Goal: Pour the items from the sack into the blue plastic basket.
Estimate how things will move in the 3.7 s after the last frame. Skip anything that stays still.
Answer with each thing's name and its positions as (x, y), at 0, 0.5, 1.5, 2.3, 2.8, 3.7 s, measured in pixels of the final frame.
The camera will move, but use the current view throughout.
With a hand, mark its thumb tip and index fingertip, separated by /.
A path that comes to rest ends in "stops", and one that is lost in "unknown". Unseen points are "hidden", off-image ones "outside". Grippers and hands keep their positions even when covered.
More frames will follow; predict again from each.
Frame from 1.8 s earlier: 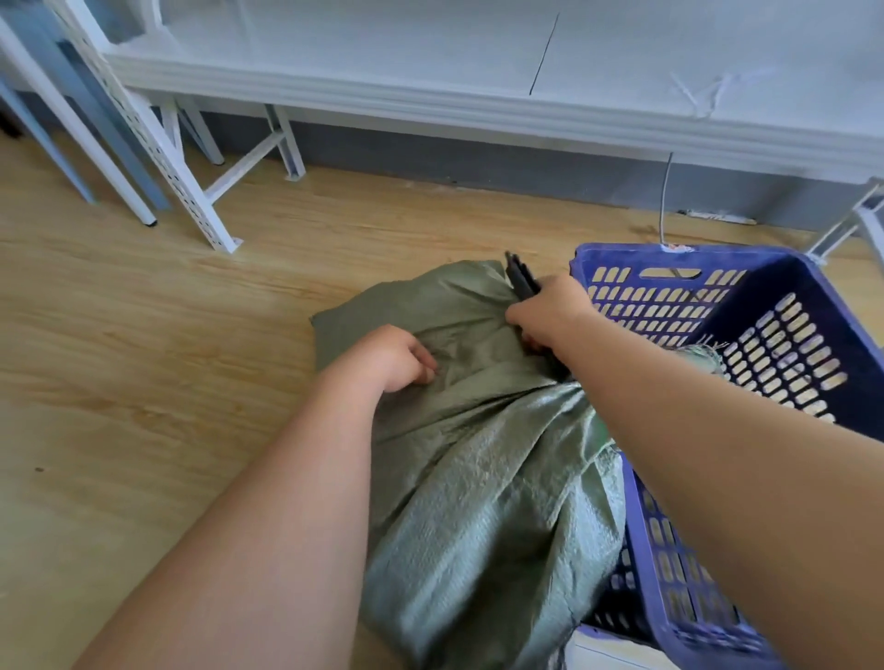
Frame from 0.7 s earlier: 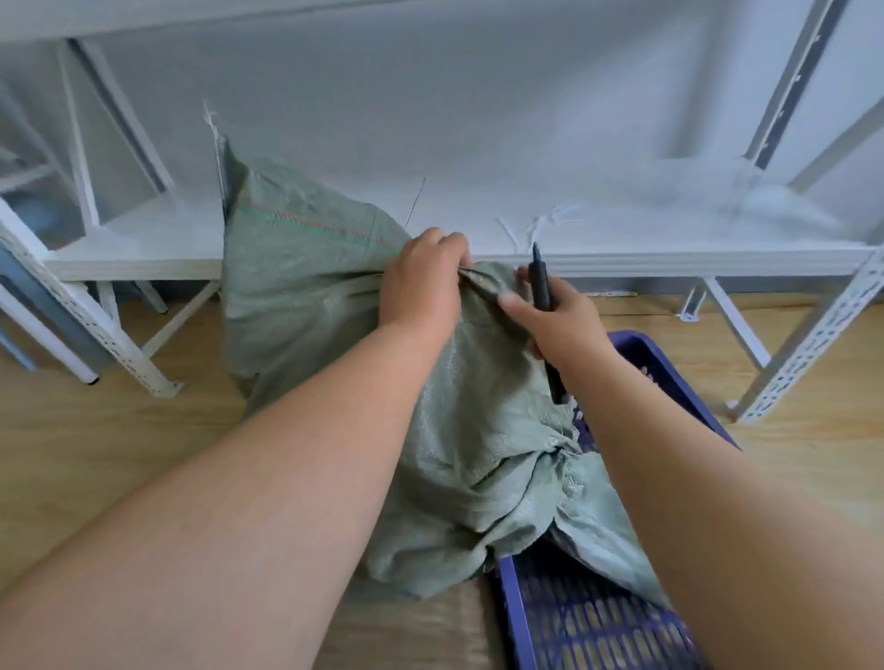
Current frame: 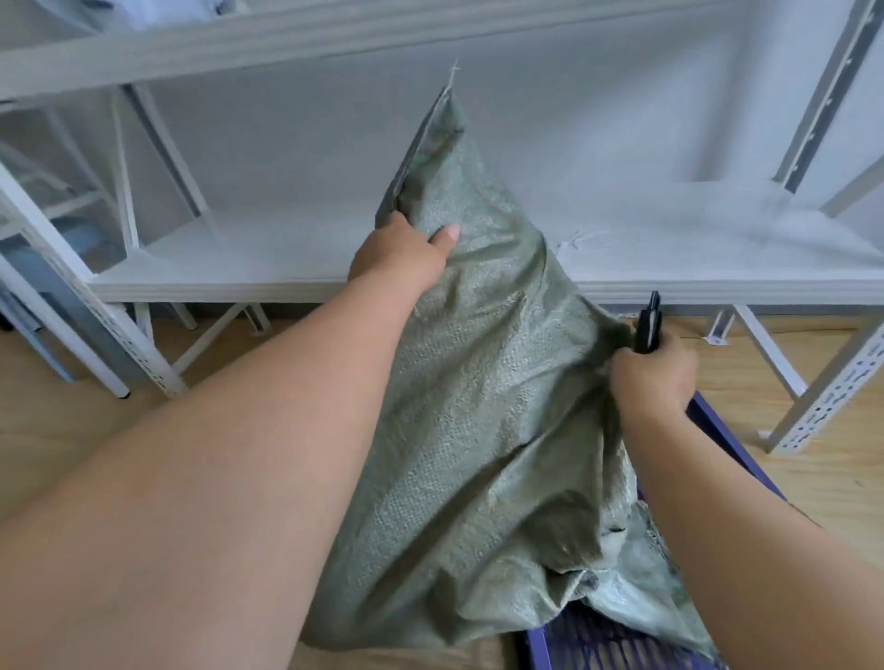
green woven sack: (477, 414) (480, 423) (477, 399) (560, 299) outside hidden
black utility knife: (646, 338) (588, 283) (531, 266) (716, 306) outside outside
left hand: (452, 219)/(395, 219) (439, 234)/(419, 242) (483, 316)/(478, 296) (524, 270)/(528, 287) outside outside
right hand: (633, 357)/(633, 335) (558, 293)/(585, 287) (544, 281)/(534, 259) (644, 254)/(651, 280) outside unknown

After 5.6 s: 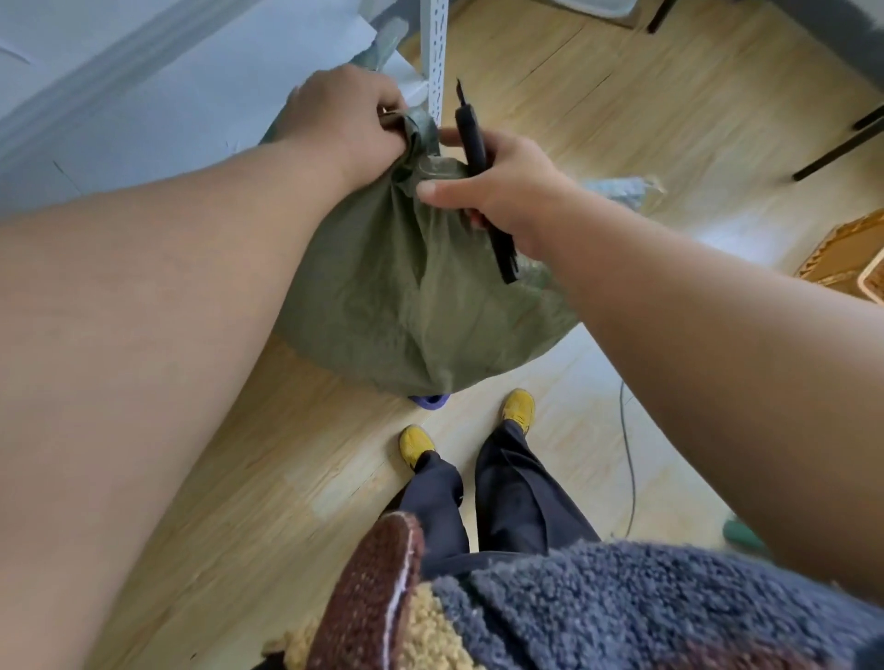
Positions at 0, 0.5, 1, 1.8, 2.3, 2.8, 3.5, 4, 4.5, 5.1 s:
green woven sack: (421, 269) (385, 231) (376, 213) (423, 160) (435, 171) (407, 205) (328, 126) (319, 137) (338, 133) (317, 121)
black utility knife: (485, 182) (478, 125) (456, 88) (535, 52) (495, 41) (468, 78) (434, 23) (402, 157) (422, 106) (392, 106)
right hand: (418, 192)/(435, 153) (413, 117)/(431, 100) (377, 79)/(398, 57) (452, 8)/outside (400, 7)/outside (373, 48)/(406, 38) outside (305, 108)/(369, 62) (347, 48)/outside (298, 71)/(333, 28)

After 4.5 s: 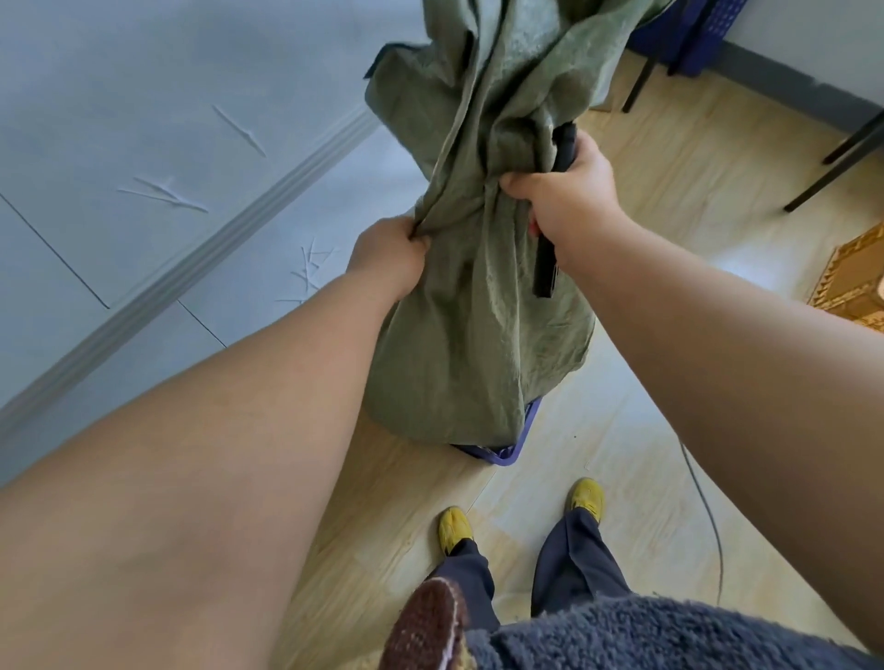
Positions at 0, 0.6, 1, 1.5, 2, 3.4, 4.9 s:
green woven sack: (477, 235) (469, 230) (432, 253) (458, 303) (458, 319) (419, 331) (467, 305)
black utility knife: (552, 210) (534, 213) (563, 242) (556, 304) (546, 323) (516, 386) (544, 296)
left hand: (423, 237)/(423, 243) (491, 288)/(435, 244) (436, 251)/(427, 278) (435, 264)/(446, 279) (450, 331)/(440, 350) (439, 349)/(430, 364) (479, 342)/(430, 350)
right hand: (500, 180)/(529, 143) (469, 200)/(485, 168) (503, 230)/(520, 199) (518, 297)/(522, 294) (507, 308)/(506, 311) (493, 374)/(486, 370) (509, 291)/(504, 286)

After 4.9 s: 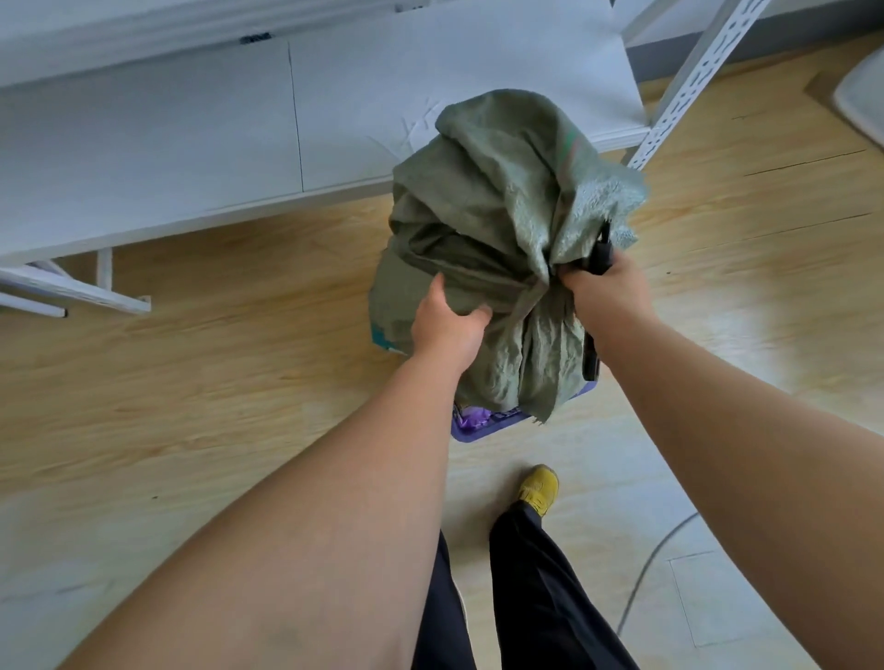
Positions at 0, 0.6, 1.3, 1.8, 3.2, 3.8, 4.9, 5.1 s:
green woven sack: (504, 249) (471, 246) (489, 244) (491, 246) (486, 193) (496, 219) outside outside
black utility knife: (597, 301) (521, 263) (501, 281) (506, 274) (581, 227) (634, 225) (623, 193) (627, 178)
left hand: (486, 298)/(436, 270) (409, 301)/(375, 282) (483, 308)/(464, 283) (463, 315)/(447, 261) (575, 300)/(501, 226) (510, 222)/(480, 226) outside outside
right hand: (560, 266)/(561, 257) (512, 267)/(513, 260) (494, 289)/(492, 280) (495, 280)/(492, 275) (538, 191)/(541, 191) (582, 172)/(577, 171) (555, 149)/(559, 109) (559, 133)/(560, 92)

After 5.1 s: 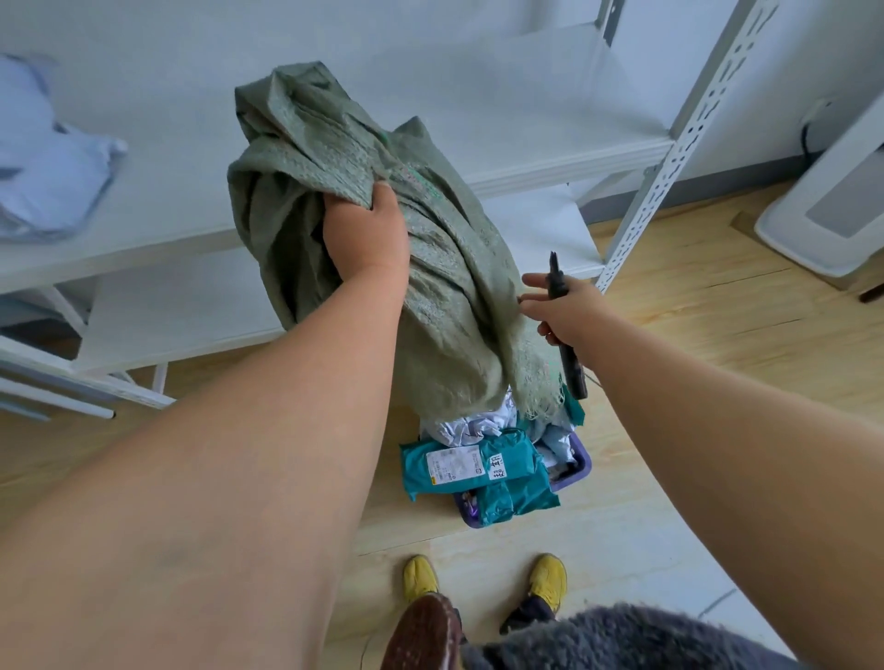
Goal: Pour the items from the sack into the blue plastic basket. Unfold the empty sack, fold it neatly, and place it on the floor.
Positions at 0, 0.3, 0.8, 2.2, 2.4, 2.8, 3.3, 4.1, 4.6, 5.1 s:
green woven sack: (401, 249) (393, 230) (279, 193) (532, 267) (848, 251) outside outside outside outside outside
black utility knife: (565, 327) (578, 304) (577, 323) (815, 452) outside outside outside outside outside outside
left hand: (371, 178)/(352, 184) (349, 144)/(324, 152) (268, 117)/(236, 127) (671, 200)/(625, 151) outside outside outside outside outside outside
right hand: (523, 305)/(522, 281) (536, 282)/(533, 258) (526, 296)/(529, 269) (796, 378)/(788, 360) outside outside outside outside outside outside

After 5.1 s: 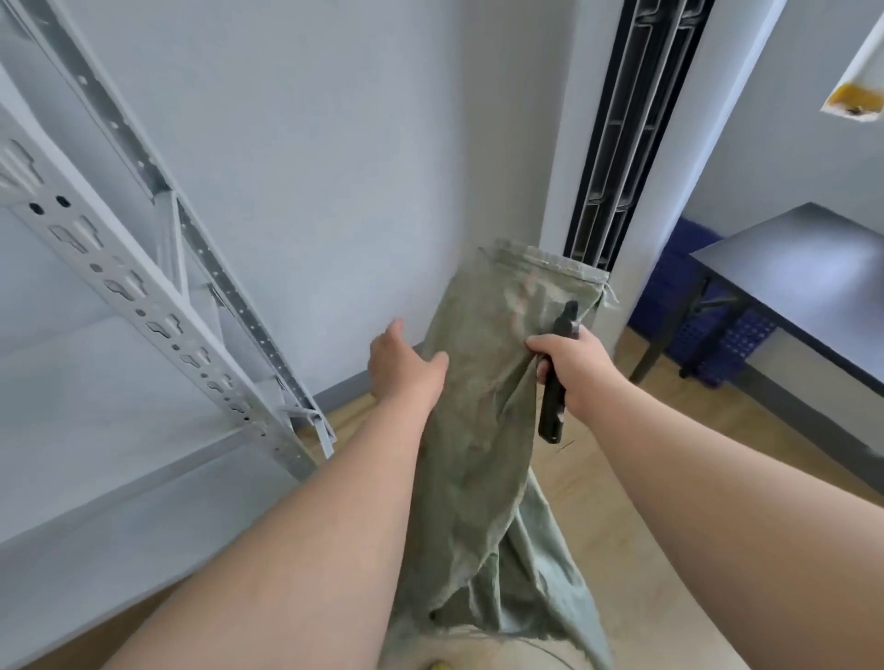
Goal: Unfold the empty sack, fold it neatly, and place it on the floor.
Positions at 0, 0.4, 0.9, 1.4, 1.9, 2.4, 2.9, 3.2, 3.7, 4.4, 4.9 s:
green woven sack: (490, 435) (459, 437) (502, 417) (527, 439) (540, 444) (529, 432) (533, 436) (528, 423) (500, 411) (527, 365) (543, 401)
black utility knife: (559, 373) (539, 364) (599, 320) (579, 334) (642, 330) (571, 327) (632, 322) (595, 327) (567, 338) (557, 308) (577, 321)
left hand: (440, 351)/(393, 318) (456, 305)/(497, 250) (510, 292)/(492, 291) (522, 284)/(515, 299) (435, 321)/(437, 319) (525, 288)/(525, 287) (393, 315)/(397, 320) (467, 306)/(445, 303) (513, 317)/(525, 293) (508, 273)/(501, 279) (514, 286)/(505, 298)
right hand: (530, 346)/(539, 339) (520, 359)/(516, 353) (559, 276)/(566, 277) (518, 304)/(531, 297) (617, 292)/(618, 291) (521, 308)/(525, 291) (621, 284)/(627, 288) (558, 291)/(592, 280) (527, 312)/(529, 299) (527, 281)/(559, 235) (545, 295)/(556, 270)

